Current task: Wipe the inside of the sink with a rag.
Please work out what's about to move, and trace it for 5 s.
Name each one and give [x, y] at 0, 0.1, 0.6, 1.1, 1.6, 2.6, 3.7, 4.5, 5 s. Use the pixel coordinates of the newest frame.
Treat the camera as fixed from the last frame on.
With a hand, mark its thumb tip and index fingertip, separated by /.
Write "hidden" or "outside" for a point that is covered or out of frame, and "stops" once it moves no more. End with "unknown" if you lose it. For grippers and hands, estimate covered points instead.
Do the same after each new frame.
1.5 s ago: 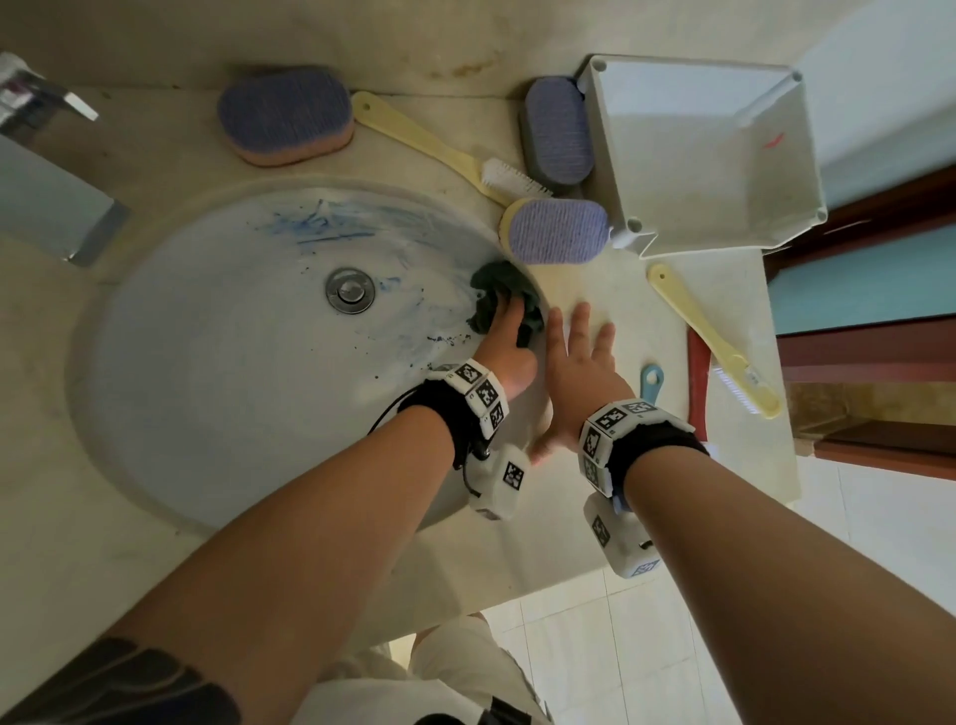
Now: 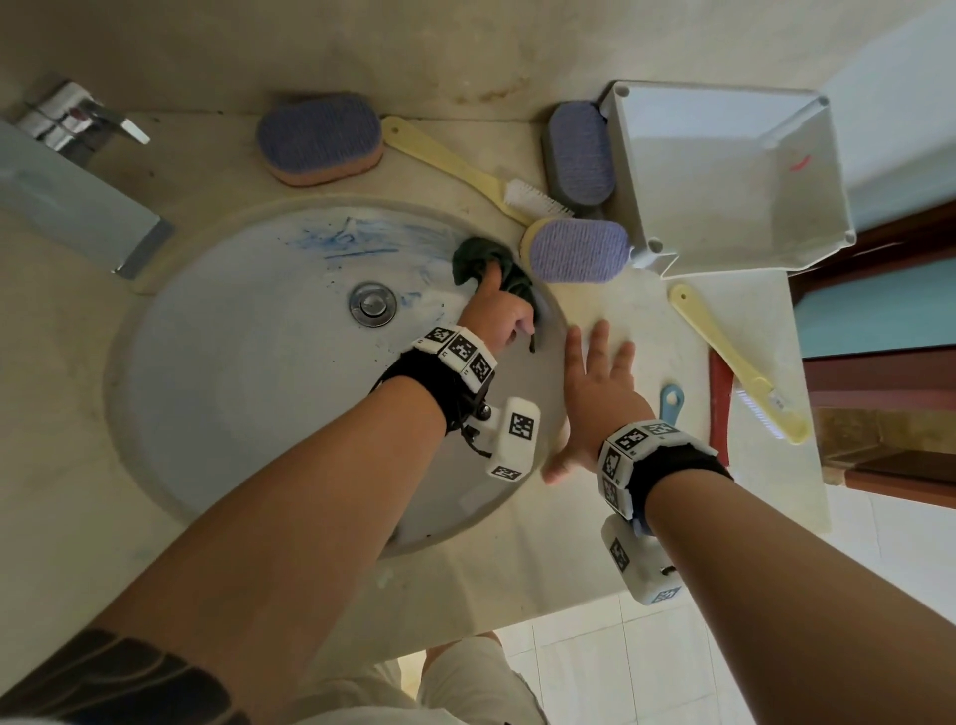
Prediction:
dark green rag: [491, 268] [494, 268] [511, 281] [487, 263] [460, 246] [414, 233] [406, 231] [348, 244] [326, 242]
left hand: [533, 330]/[501, 274] [539, 325]/[503, 275] [538, 326]/[521, 284] [511, 303]/[481, 258] [463, 276]/[463, 231] [411, 267]/[419, 238] [391, 259]/[401, 229] [330, 262]/[339, 250] [310, 263]/[310, 243]

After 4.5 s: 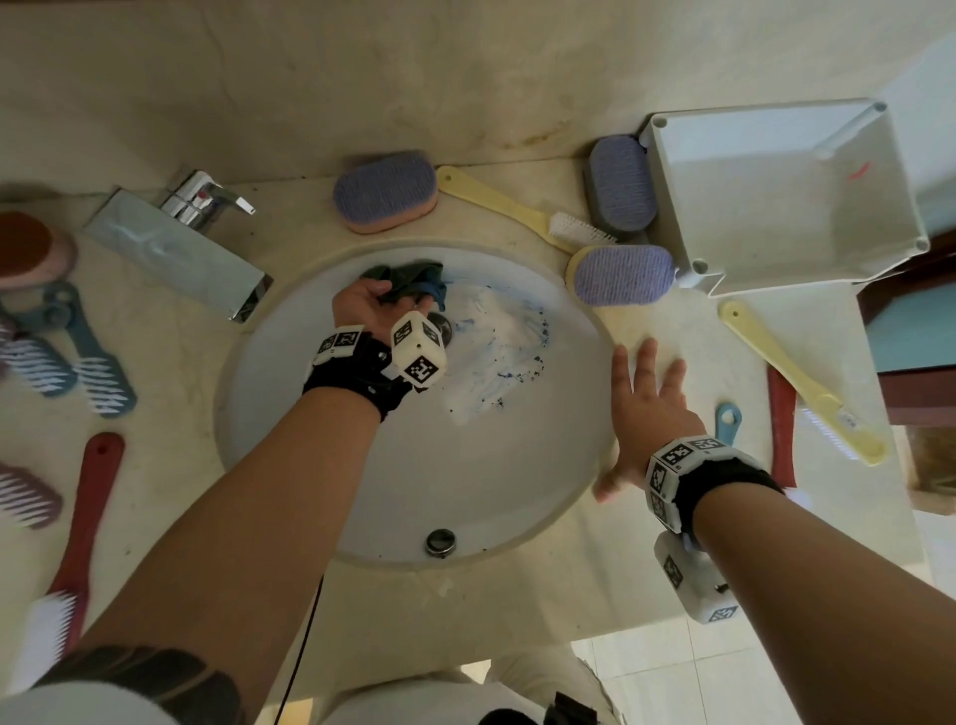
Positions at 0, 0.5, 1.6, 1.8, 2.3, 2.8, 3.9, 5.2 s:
dark green rag: [408, 281] [390, 281] [412, 291] [405, 286] [400, 298] [493, 286] [524, 301] [494, 386]
left hand: [393, 298]/[400, 286] [376, 300]/[376, 282] [396, 306]/[401, 291] [393, 309]/[384, 293] [392, 295]/[389, 281] [530, 323]/[526, 312] [553, 363]/[532, 302] [497, 459]/[521, 403]

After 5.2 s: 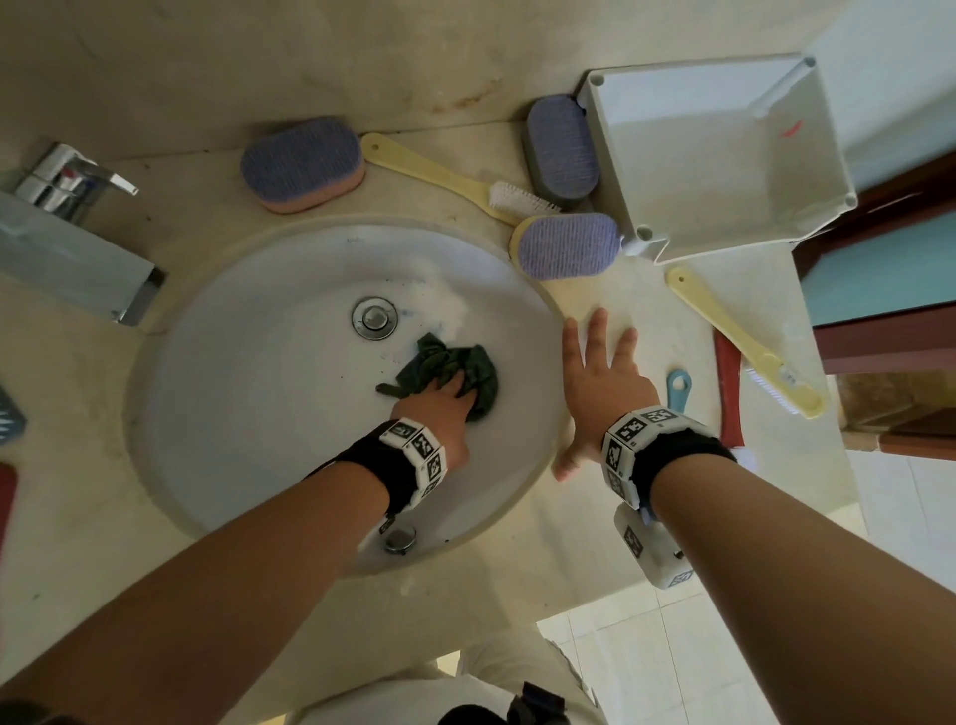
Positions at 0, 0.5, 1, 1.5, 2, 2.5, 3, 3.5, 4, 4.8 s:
dark green rag: [447, 369] [449, 327] [414, 404] [399, 365] [386, 443] [399, 396] [344, 450] [435, 404] [353, 413] [443, 366]
left hand: [455, 445]/[476, 385] [455, 395]/[479, 341] [412, 463]/[444, 424] [385, 428]/[423, 378] [389, 497]/[417, 458] [381, 453]/[427, 420] [332, 494]/[371, 470] [461, 453]/[468, 425] [361, 459]/[374, 421] [460, 420]/[479, 384]
right hand: [557, 479]/[573, 323] [557, 477]/[575, 323] [557, 475]/[578, 322] [558, 474]/[579, 319] [557, 474]/[579, 319] [557, 475]/[579, 320] [554, 475]/[579, 319] [556, 474]/[578, 320] [560, 441]/[576, 318] [554, 425]/[576, 319]

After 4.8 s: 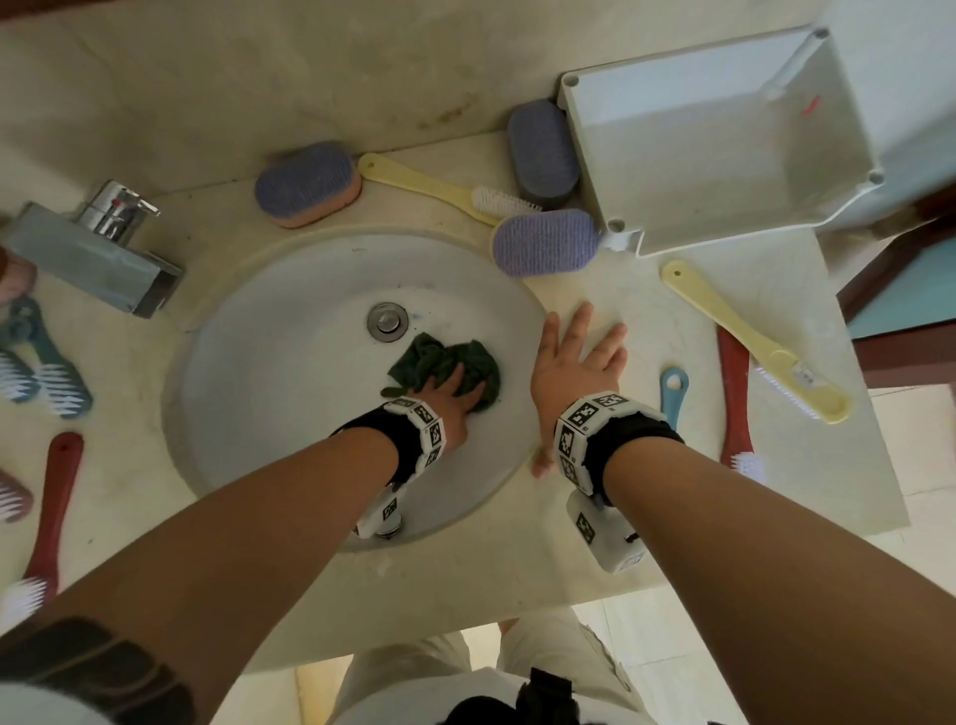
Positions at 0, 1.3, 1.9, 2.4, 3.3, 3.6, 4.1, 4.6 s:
dark green rag: [445, 366] [455, 382] [435, 332] [423, 342] [410, 292] [410, 314] [428, 354] [350, 325]
left hand: [459, 418]/[483, 385] [462, 431]/[490, 398] [447, 393]/[471, 350] [411, 367]/[402, 313] [414, 296]/[407, 290] [455, 342]/[453, 300] [456, 384]/[478, 361] [311, 318]/[331, 311]
right hand: [541, 423]/[563, 317] [535, 464]/[563, 316] [546, 421]/[561, 319] [547, 417]/[565, 317] [548, 416]/[565, 316] stops

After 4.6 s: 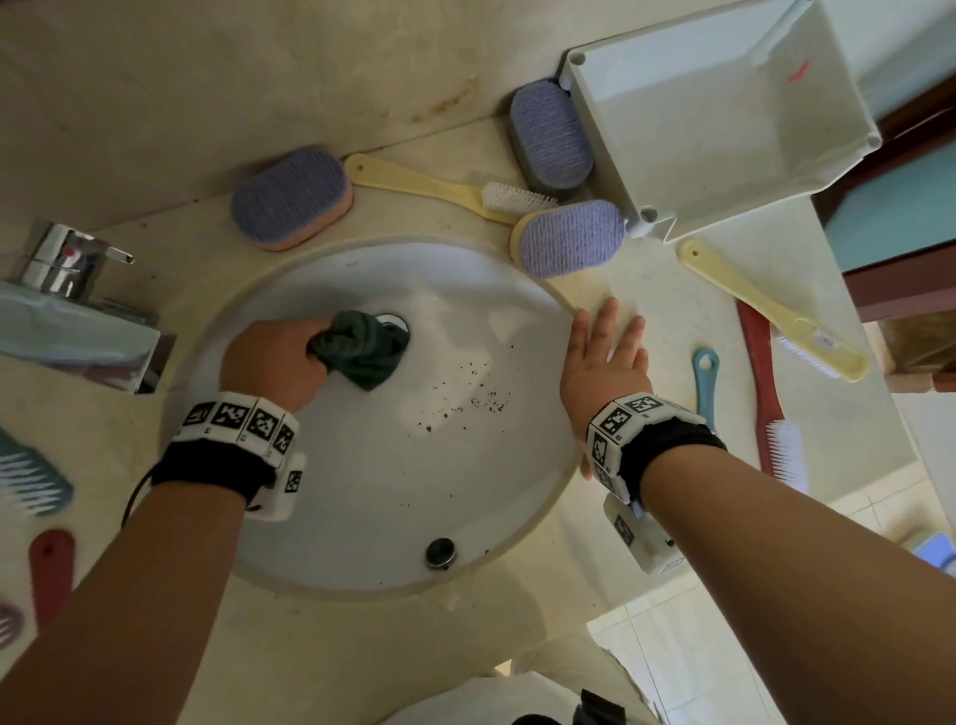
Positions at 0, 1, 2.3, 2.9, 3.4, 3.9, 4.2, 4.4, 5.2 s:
dark green rag: [358, 348] [463, 383] [525, 392] [533, 425] [471, 439] [512, 372] [528, 414] [532, 439] [420, 399]
left hand: [315, 349]/[334, 337] [475, 445]/[486, 403] [508, 431]/[525, 378] [527, 446]/[540, 405] [473, 435]/[487, 424] [510, 380]/[509, 346] [531, 420]/[529, 402] [546, 438]/[523, 448] [417, 386]/[408, 359]

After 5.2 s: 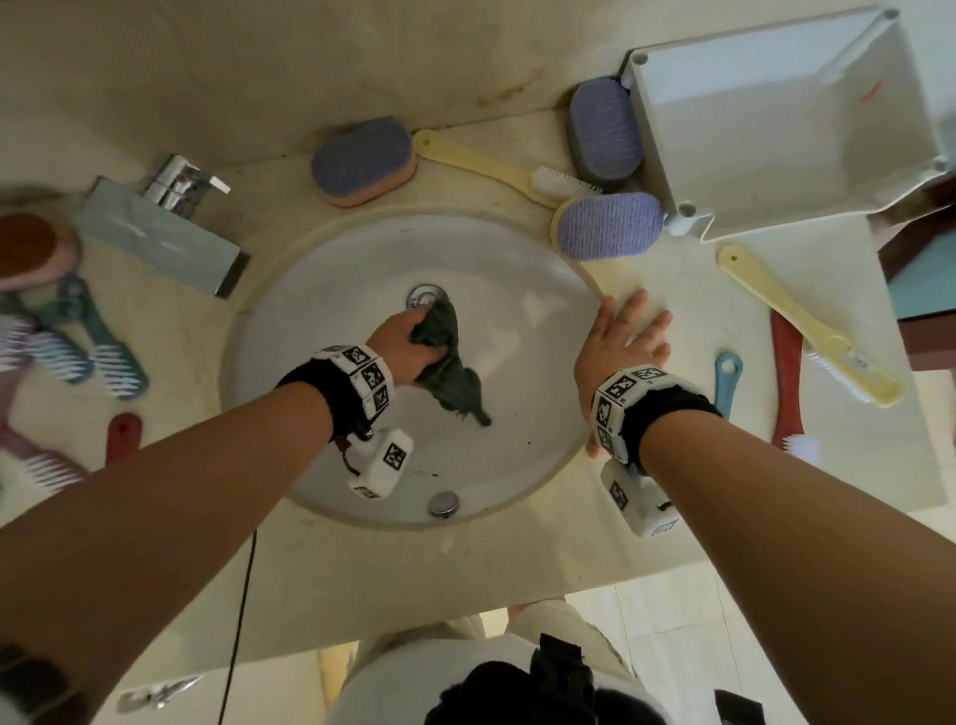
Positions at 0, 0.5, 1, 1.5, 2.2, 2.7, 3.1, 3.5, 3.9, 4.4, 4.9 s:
dark green rag: [448, 362] [461, 326] [492, 370] [520, 364] [485, 418] [441, 423] [438, 458] [388, 432] [426, 457] [488, 447] [541, 426]
left hand: [447, 348]/[443, 324] [446, 321]/[431, 296] [480, 379]/[469, 353] [511, 362]/[516, 357] [468, 416]/[478, 412] [419, 421]/[431, 419] [430, 455]/[443, 445] [379, 426]/[392, 413] [397, 480]/[424, 441] [479, 472]/[495, 437] [548, 430]/[545, 418]
right hand: [600, 390]/[616, 301] [596, 393]/[616, 301] [607, 371]/[616, 298] [599, 391]/[617, 302] [596, 393]/[618, 302] [599, 391]/[617, 301] [598, 393]/[618, 301] [593, 398]/[617, 301] [601, 387]/[615, 300] [598, 393]/[617, 301] [590, 410]/[616, 303]

